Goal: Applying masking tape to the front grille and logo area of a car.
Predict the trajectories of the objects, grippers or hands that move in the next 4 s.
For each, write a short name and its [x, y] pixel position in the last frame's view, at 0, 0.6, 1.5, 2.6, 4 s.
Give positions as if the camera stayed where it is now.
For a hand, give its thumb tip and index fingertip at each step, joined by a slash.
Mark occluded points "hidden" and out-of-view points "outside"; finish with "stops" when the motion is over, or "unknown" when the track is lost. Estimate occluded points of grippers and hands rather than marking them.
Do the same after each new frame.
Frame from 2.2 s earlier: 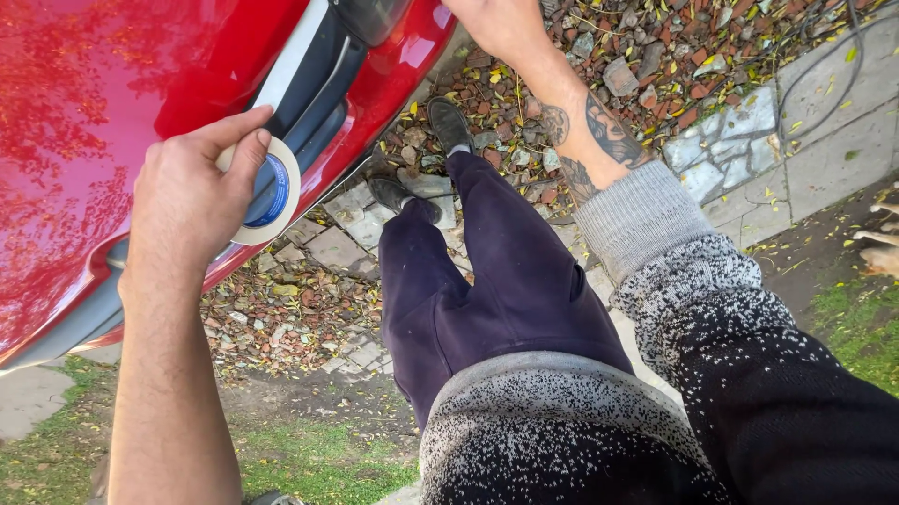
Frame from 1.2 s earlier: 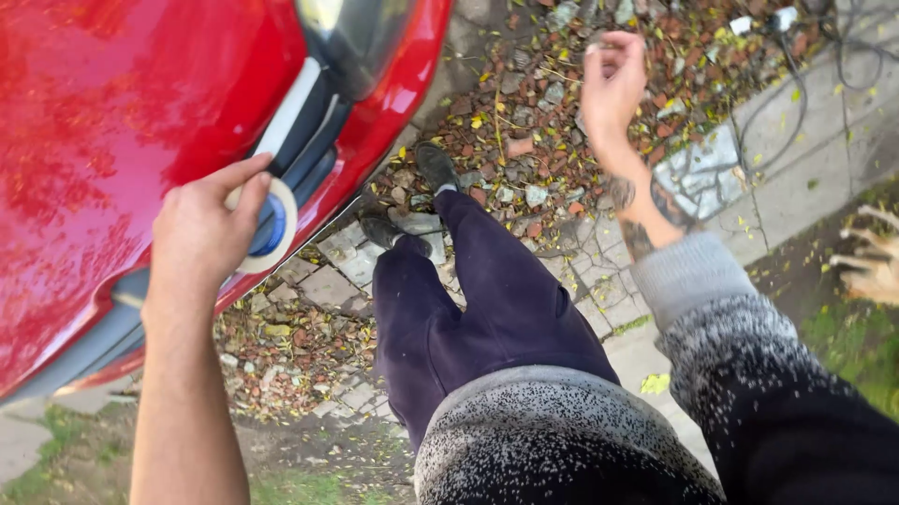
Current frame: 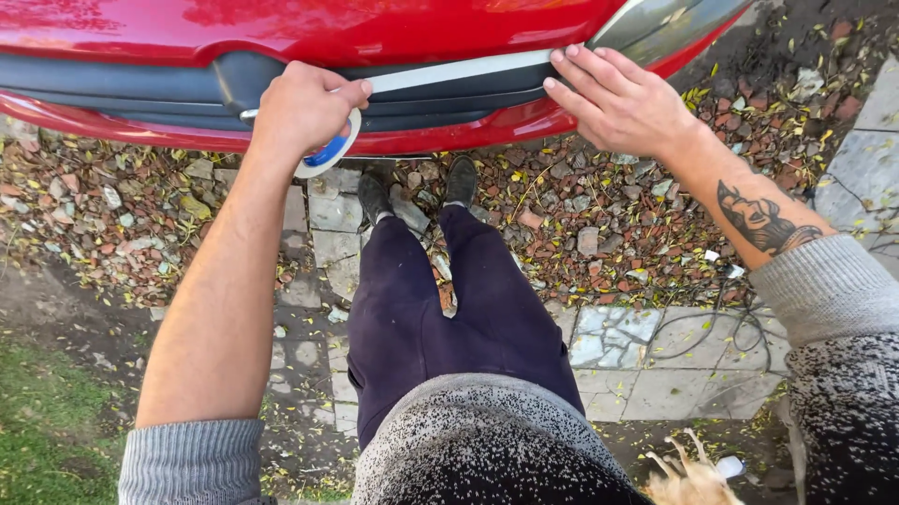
white masking tape roll with blue core: [327, 144] [332, 140] [335, 147] [235, 140] [229, 138]
left hand: [364, 84]/[356, 100] [366, 77]/[352, 94] [365, 76]/[350, 85] [266, 77]/[254, 95] [256, 72]/[246, 78]
right hand: [578, 110]/[552, 76] [513, 127]/[481, 89] [433, 147]/[385, 113] [402, 135]/[352, 98] [418, 130]/[401, 88]

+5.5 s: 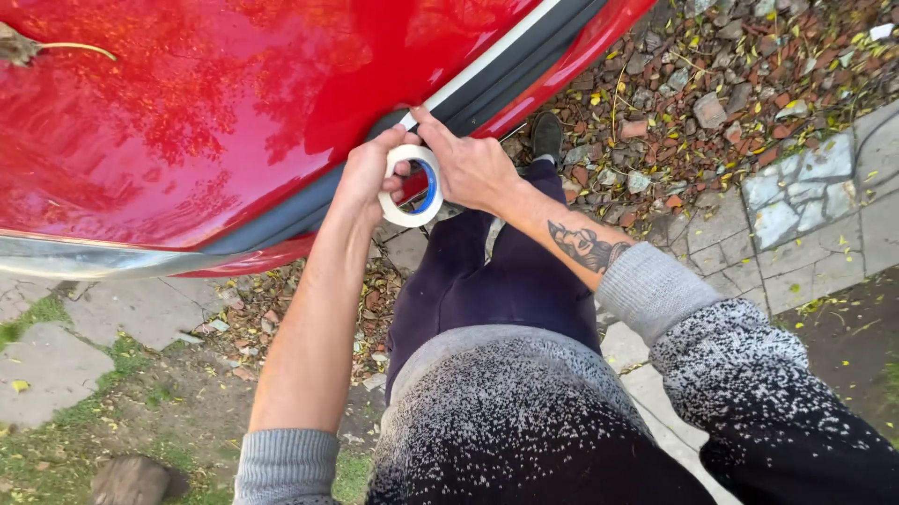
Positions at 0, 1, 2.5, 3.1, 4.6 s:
white masking tape roll with blue core: [410, 185] [374, 167] [318, 175] [336, 177] [380, 240]
left hand: [397, 123]/[415, 138] [395, 114]/[413, 143] [351, 134]/[357, 140] [358, 127]/[352, 132] [366, 196]/[384, 200]
right hand: [424, 157]/[421, 107] [428, 114]/[424, 117] [425, 135]/[417, 94] [381, 170]/[373, 127] [410, 181]/[391, 161]

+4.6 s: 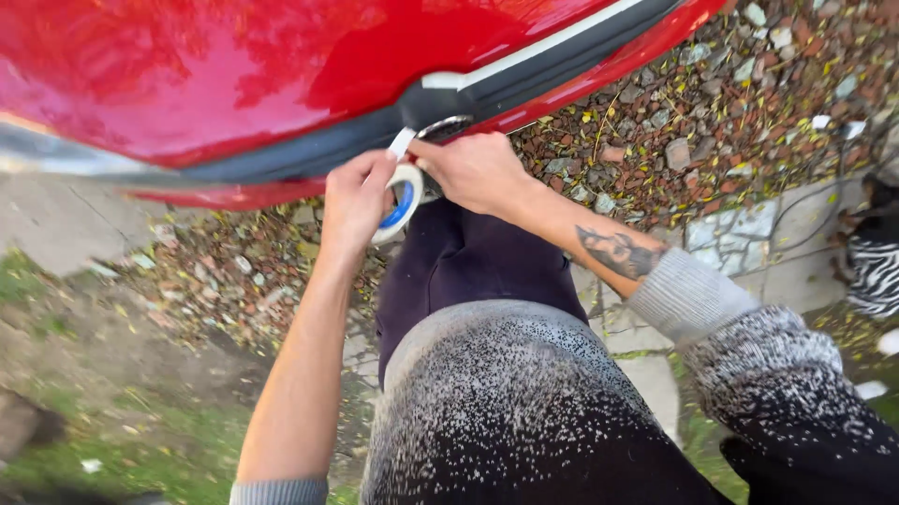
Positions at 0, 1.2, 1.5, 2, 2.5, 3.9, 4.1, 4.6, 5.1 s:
white masking tape roll with blue core: [396, 202] [387, 166] [390, 172] [398, 166] [402, 176] [418, 147] [391, 154] hidden hidden
left hand: [395, 153]/[408, 162] [384, 114]/[391, 124] [387, 109]/[395, 127] [388, 109]/[397, 127] [389, 112]/[401, 126] [414, 162]/[422, 130] [415, 155]/[416, 121] [393, 127]/[397, 144] [395, 121]/[397, 143]
right hand: [436, 150]/[421, 125] [412, 91]/[424, 102] [419, 85]/[430, 100] [442, 77]/[456, 100] [429, 134]/[400, 102] [427, 147]/[424, 134] [426, 142]/[428, 140] [420, 94]/[434, 94] [420, 87]/[433, 92]

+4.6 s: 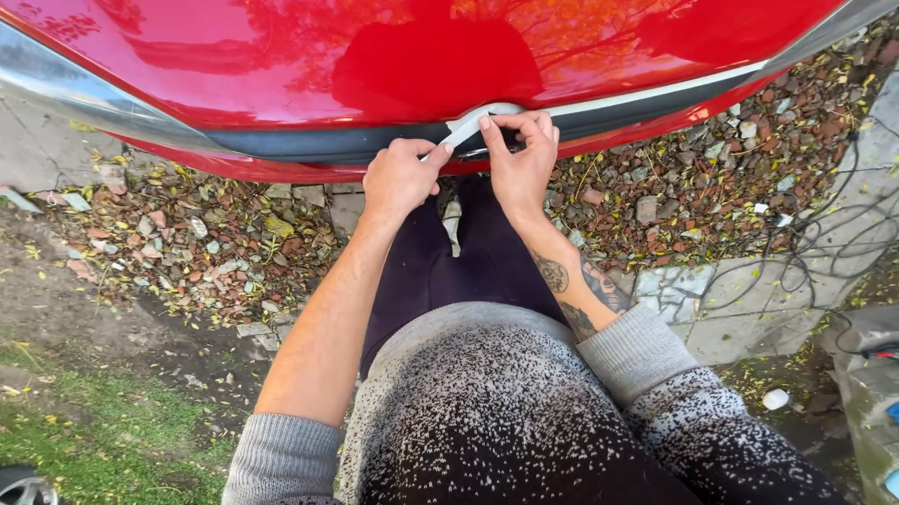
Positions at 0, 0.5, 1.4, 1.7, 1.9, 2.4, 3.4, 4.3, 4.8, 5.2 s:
white masking tape roll with blue core: hidden hidden [443, 197] [457, 234] [464, 227] [537, 200] hidden [463, 174] [465, 192] [505, 196]
left hand: [451, 147]/[446, 162] [453, 142]/[445, 161] [458, 137]/[464, 161] [442, 188]/[460, 197] [461, 210]/[482, 223] [544, 190]/[536, 187] [499, 119]/[459, 126] [483, 122]/[478, 142] [460, 185]/[461, 181] [512, 193]/[513, 182]
right hand: [485, 123]/[497, 126] [487, 116]/[496, 124] [462, 132]/[570, 124] [461, 148]/[564, 130] [494, 193]/[531, 161] [538, 183]/[532, 182] [530, 124]/[536, 151] [490, 119]/[545, 141] [488, 166]/[531, 148] [519, 189]/[519, 183]

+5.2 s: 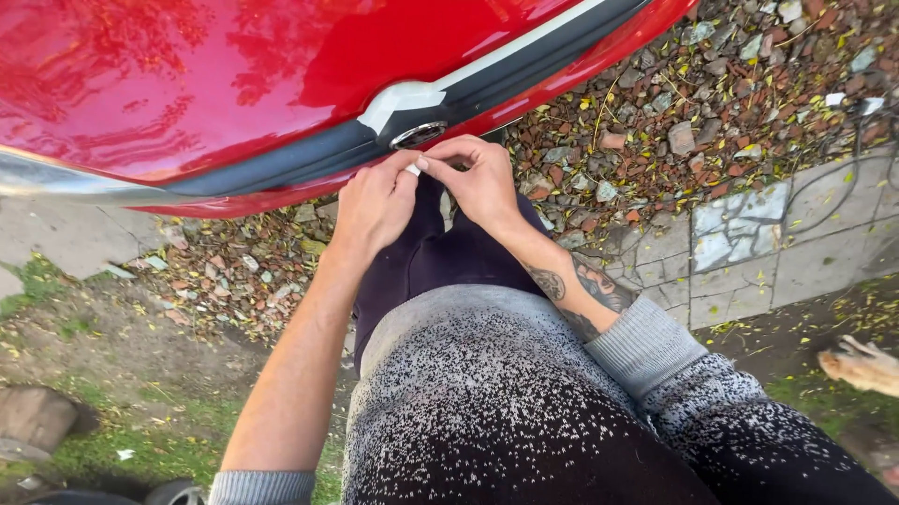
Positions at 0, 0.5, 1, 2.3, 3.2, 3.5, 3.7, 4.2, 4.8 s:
white masking tape roll with blue core: [412, 171] [346, 169] [352, 182] [355, 184] [523, 98] [596, 61] [651, 33] hidden hidden
left hand: [413, 167]/[422, 155] [382, 120]/[382, 142] [385, 116]/[383, 141] [371, 120]/[385, 141] [530, 124]/[536, 128] [649, 56]/[652, 47] [687, 40]/[682, 15] [648, 23]/[619, 20] outside/[580, 12]
right hand: [426, 160]/[428, 154] [431, 97]/[441, 95] [431, 94]/[444, 93] [377, 113]/[470, 104] [539, 122]/[538, 117] [636, 60]/[630, 58] [663, 48]/[651, 47] outside outside

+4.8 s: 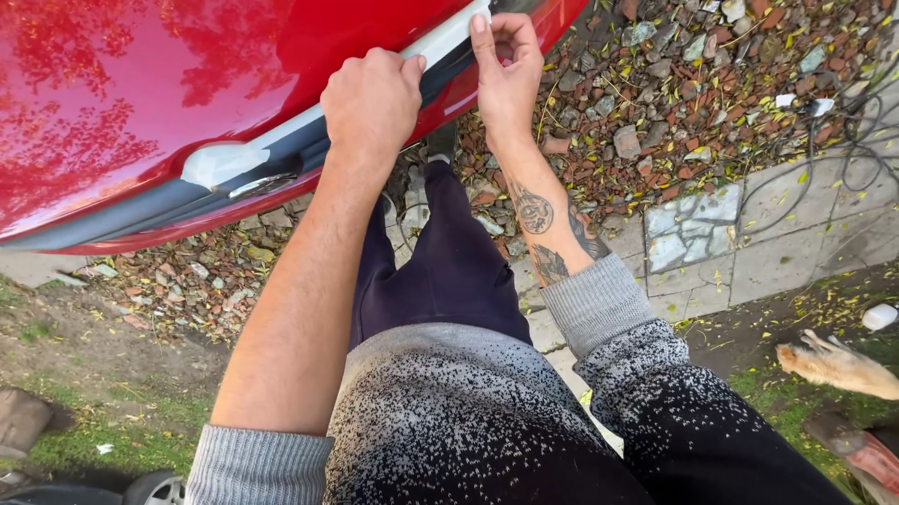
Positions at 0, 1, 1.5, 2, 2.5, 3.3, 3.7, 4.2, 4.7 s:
white masking tape roll with blue core: hidden [403, 129] [397, 131] [394, 133] [406, 134] [293, 216] [295, 213] hidden hidden
left hand: [421, 55]/[398, 76] [419, 55]/[396, 78] [420, 49]/[402, 78] [418, 49]/[401, 79] [422, 59]/[404, 75] [305, 136]/[312, 163] [310, 137]/[316, 165] [311, 150]/[317, 171] [320, 198]/[324, 211]
right hand: [481, 21]/[483, 29] [482, 22]/[479, 30] [483, 17]/[488, 15] [477, 37]/[488, 17] [503, 51]/[499, 5] [468, 100]/[439, 81] [431, 132]/[399, 86] [438, 136]/[410, 95] [523, 72]/[506, 26]

